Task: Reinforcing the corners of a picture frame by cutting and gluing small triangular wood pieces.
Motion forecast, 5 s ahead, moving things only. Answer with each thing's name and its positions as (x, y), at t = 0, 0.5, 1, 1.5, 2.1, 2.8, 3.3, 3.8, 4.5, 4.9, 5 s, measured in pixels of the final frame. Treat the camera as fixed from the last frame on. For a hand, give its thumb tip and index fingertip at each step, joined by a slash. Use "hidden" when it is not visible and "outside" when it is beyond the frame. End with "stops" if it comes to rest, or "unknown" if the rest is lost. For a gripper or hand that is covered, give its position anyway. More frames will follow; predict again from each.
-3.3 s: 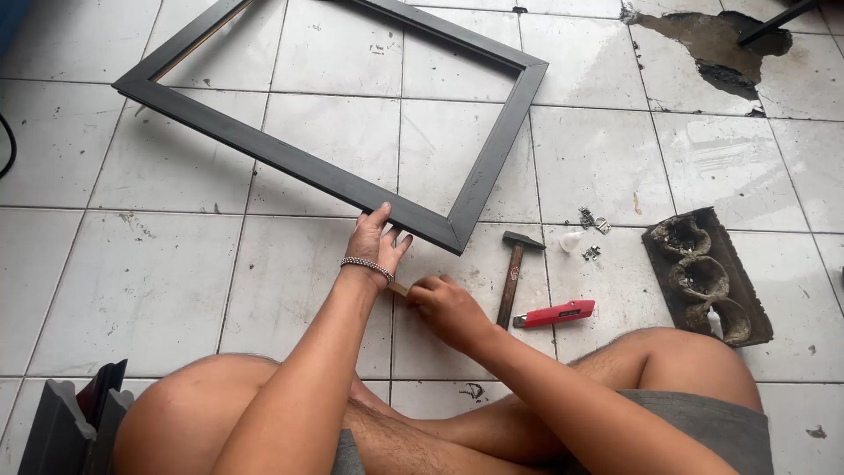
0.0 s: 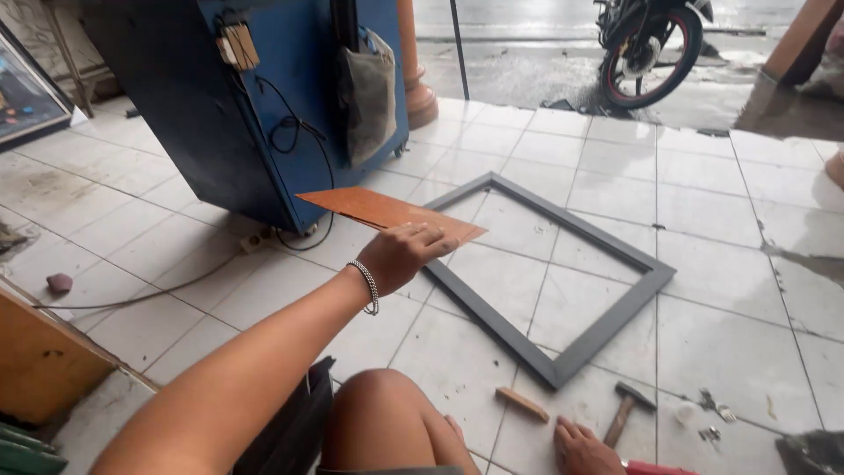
dark gray picture frame: (530, 268) (530, 268) (530, 268) (530, 268) (530, 268) (530, 268) (487, 205) stops
short wooden stick: (522, 404) (522, 404) (522, 404) (522, 404) (522, 404) (522, 404) (522, 404) (505, 404) (522, 420) stops
large orange-brown plywood sheet: (376, 211) (366, 315) (344, 328) stops
medium plywood sheet with pale patch: (415, 218) (408, 320) (400, 322) (395, 307) (417, 298) (457, 304) (451, 260) (509, 275) (566, 367) (558, 381) (564, 380)
red utility knife: (655, 468) (655, 468) (655, 468) (655, 468) (655, 468) (655, 468) (655, 468) (655, 468) (683, 415) (641, 402) (649, 408)
left hand: (430, 246)/(449, 241) (443, 338)/(451, 334) (411, 258)/(411, 279) (400, 255)/(390, 289) (401, 250)/(396, 275) (441, 264)/(414, 250) (407, 252)/(411, 263) (458, 276)/(462, 278) (515, 390)/(505, 388) (501, 397)/(491, 396) (505, 392)/(492, 391)
right hand: (566, 467)/(560, 439) (585, 462)/(575, 451) (563, 407)/(577, 430) (425, 334)/(414, 289) (446, 305)/(447, 298) (488, 314)/(487, 303) (567, 306)/(559, 318) (511, 372)/(509, 375) (670, 414)/(677, 409) (645, 395)/(639, 384) (652, 398)/(652, 391)

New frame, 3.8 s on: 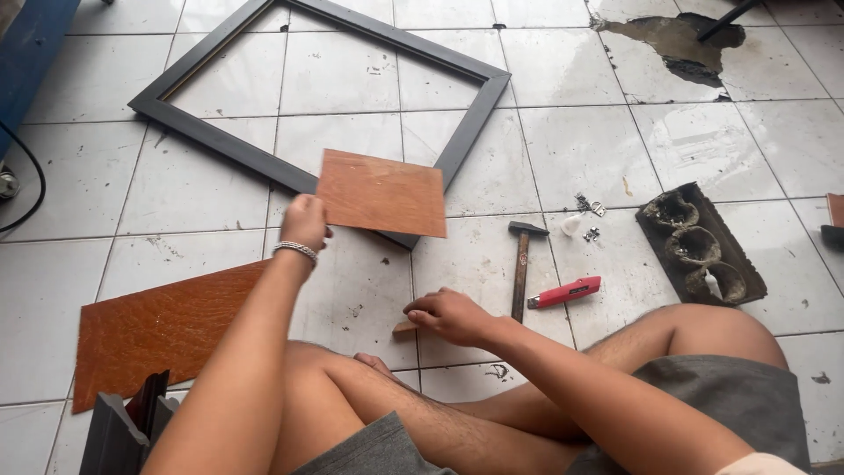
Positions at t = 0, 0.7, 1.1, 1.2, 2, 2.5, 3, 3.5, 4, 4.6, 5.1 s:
short wooden stick: (414, 326) (442, 368) stops
medium plywood sheet with pale patch: (382, 194) (466, 277) (462, 293) (466, 288) (467, 279) stops
red utility knife: (564, 293) (574, 284) (541, 286) (547, 288) (513, 285) (516, 298) (513, 295) (510, 293) (512, 286) (516, 290) (540, 290)
left hand: (321, 211)/(328, 211) (421, 316)/(411, 315) (410, 329)/(398, 328) (412, 319)/(398, 321) (504, 280)/(499, 262) (502, 299)/(503, 264) (503, 303)/(498, 263) (502, 300)/(496, 263) (510, 296)/(505, 265) (513, 296)/(507, 263) (464, 306)/(463, 270)
right hand: (413, 308)/(412, 308) (564, 288)/(566, 279) (543, 281)/(534, 269) (549, 281)/(545, 270) (518, 289)/(508, 281) (516, 284)/(521, 275) (520, 289)/(525, 282) (515, 291)/(526, 293) (509, 281)/(510, 284) (515, 275)/(525, 284) (537, 289)/(533, 287)

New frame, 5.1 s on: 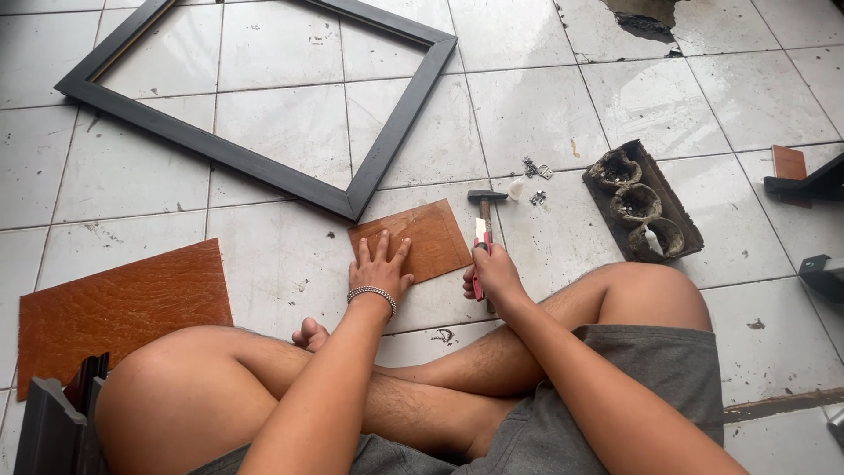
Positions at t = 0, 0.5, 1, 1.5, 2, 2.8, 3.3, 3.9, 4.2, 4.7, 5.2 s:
medium plywood sheet with pale patch: (411, 244) (403, 238) (402, 238) (401, 238) (402, 238) (402, 239) (402, 257) (407, 249) (397, 244) (244, 232) (178, 289)
red utility knife: (480, 257) (439, 229) (428, 221) (424, 221) (426, 225) (457, 292) (467, 246) (459, 259) (465, 244) (463, 254) (473, 230)
small plywood strip piece: hidden hidden hidden hidden hidden hidden hidden hidden hidden (429, 246) (407, 267)
left hand: (410, 276)/(408, 241) (415, 275)/(405, 239) (412, 278)/(403, 239) (412, 277)/(403, 239) (412, 276)/(402, 238) (410, 275)/(399, 240) (374, 259)/(339, 262) (399, 249)/(381, 240) (386, 245)/(348, 235) (239, 245)/(213, 273) (358, 251)/(348, 220)
right hand: (476, 256)/(476, 254) (434, 229)/(441, 243) (421, 220)/(434, 226) (420, 221)/(433, 228) (421, 232)/(434, 237) (458, 304)/(472, 312) (455, 251)/(462, 250) (443, 243)/(446, 255) (442, 260)/(455, 258) (438, 262)/(448, 248) (448, 245)/(455, 231)

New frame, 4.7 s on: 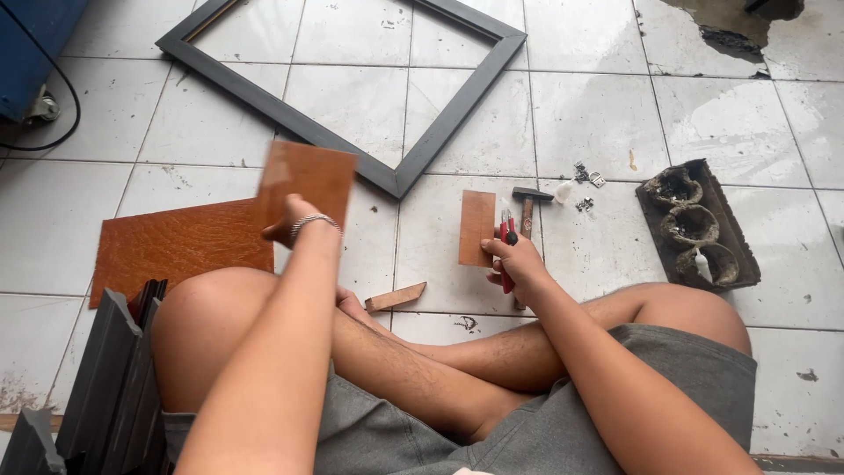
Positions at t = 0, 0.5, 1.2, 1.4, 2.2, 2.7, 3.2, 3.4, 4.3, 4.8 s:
medium plywood sheet with pale patch: (306, 191) (241, 234) stops
red utility knife: (508, 241) (522, 219) (490, 239) (482, 233) (472, 225) (486, 264) (503, 227) (507, 225) (484, 237) (493, 226)
small plywood strip piece: (476, 228) (452, 245) (462, 233) (460, 231) (459, 221) (465, 225) (472, 240) (460, 234) stops
small plywood square: hidden hidden hidden hidden hidden hidden hidden (485, 235) (501, 211) (501, 211)
left hand: (304, 198)/(277, 221) (407, 224)/(402, 193) (452, 254)/(451, 227) (450, 254)/(450, 229) (452, 245)/(450, 227) (453, 246)/(446, 231) (455, 250)/(458, 243) (456, 238)/(457, 231) (439, 250)/(438, 233) (446, 252)/(446, 230)
right hand: (483, 244)/(494, 234) (496, 229)/(503, 218) (486, 244)/(489, 253) (479, 238)/(486, 249) (469, 231)/(479, 243) (482, 271)/(494, 283) (484, 238)/(491, 224) (489, 232)/(500, 228) (480, 241)/(483, 249) (485, 229)/(480, 240)

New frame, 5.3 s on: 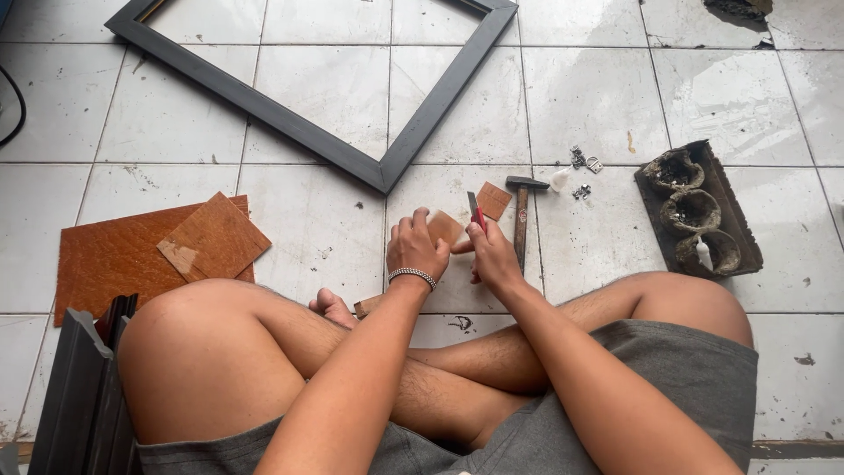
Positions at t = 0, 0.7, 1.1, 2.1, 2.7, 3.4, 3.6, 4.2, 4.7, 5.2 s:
red utility knife: (479, 222) (477, 225) (460, 231) (462, 252) (485, 242) (467, 245) (478, 257) (490, 236) (457, 221) (448, 216)
small plywood strip piece: (444, 230) (444, 223) (442, 226) (446, 233) (454, 255) (362, 208) (408, 228) (448, 223) (450, 216) (449, 214)
narrow plywood offcut: hidden hidden hidden hidden hidden (419, 254) (360, 268) stops
left hand: (438, 245)/(427, 216) (431, 246)/(434, 225) (435, 247)/(432, 228) (437, 247)/(429, 236) (448, 264)/(446, 251) (363, 208)/(336, 198) (408, 229)/(398, 213) (438, 241)/(442, 219) (436, 223)/(434, 225) (442, 225)/(430, 222)
right hand: (472, 226)/(466, 235) (475, 232)/(474, 238) (460, 238)/(466, 247) (458, 261)/(471, 272) (472, 258)/(476, 241) (453, 253)/(453, 247) (475, 234)/(462, 251) (481, 242)/(479, 244) (456, 227)/(464, 236) (448, 224)/(460, 231)

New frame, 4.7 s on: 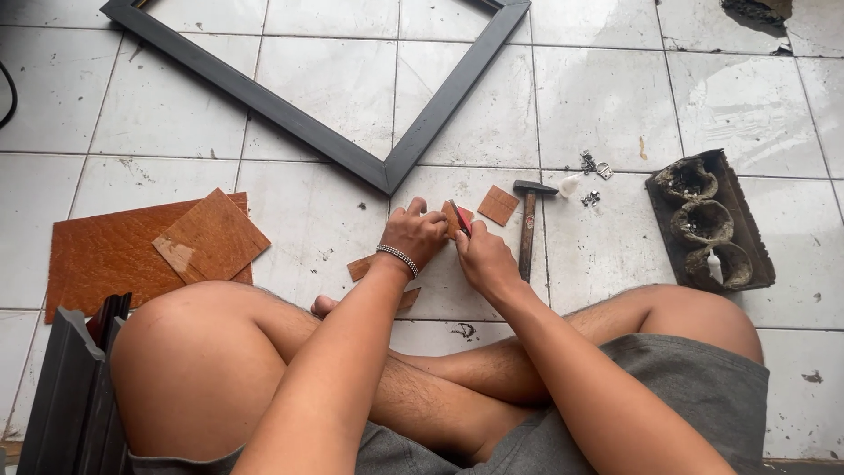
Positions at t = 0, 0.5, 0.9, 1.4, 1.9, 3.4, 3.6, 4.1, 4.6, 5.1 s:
red utility knife: (463, 226) (454, 221) (463, 237) (476, 279) (499, 250) (452, 223) (452, 223) (452, 221) (453, 222) (478, 263)
left hand: (440, 227)/(439, 228) (447, 228)/(435, 224) (446, 232)/(434, 228) (446, 237)/(437, 227) (445, 221)/(444, 206) (444, 234)/(434, 228) stops
right hand: (462, 232)/(469, 241) (453, 229)/(465, 236) (460, 250)/(470, 259) (481, 289)/(488, 301) (494, 259)/(486, 267) (451, 231)/(464, 236) (453, 231)/(464, 237) (452, 230)/(462, 236) (450, 232)/(464, 238) (479, 280)/(491, 288)

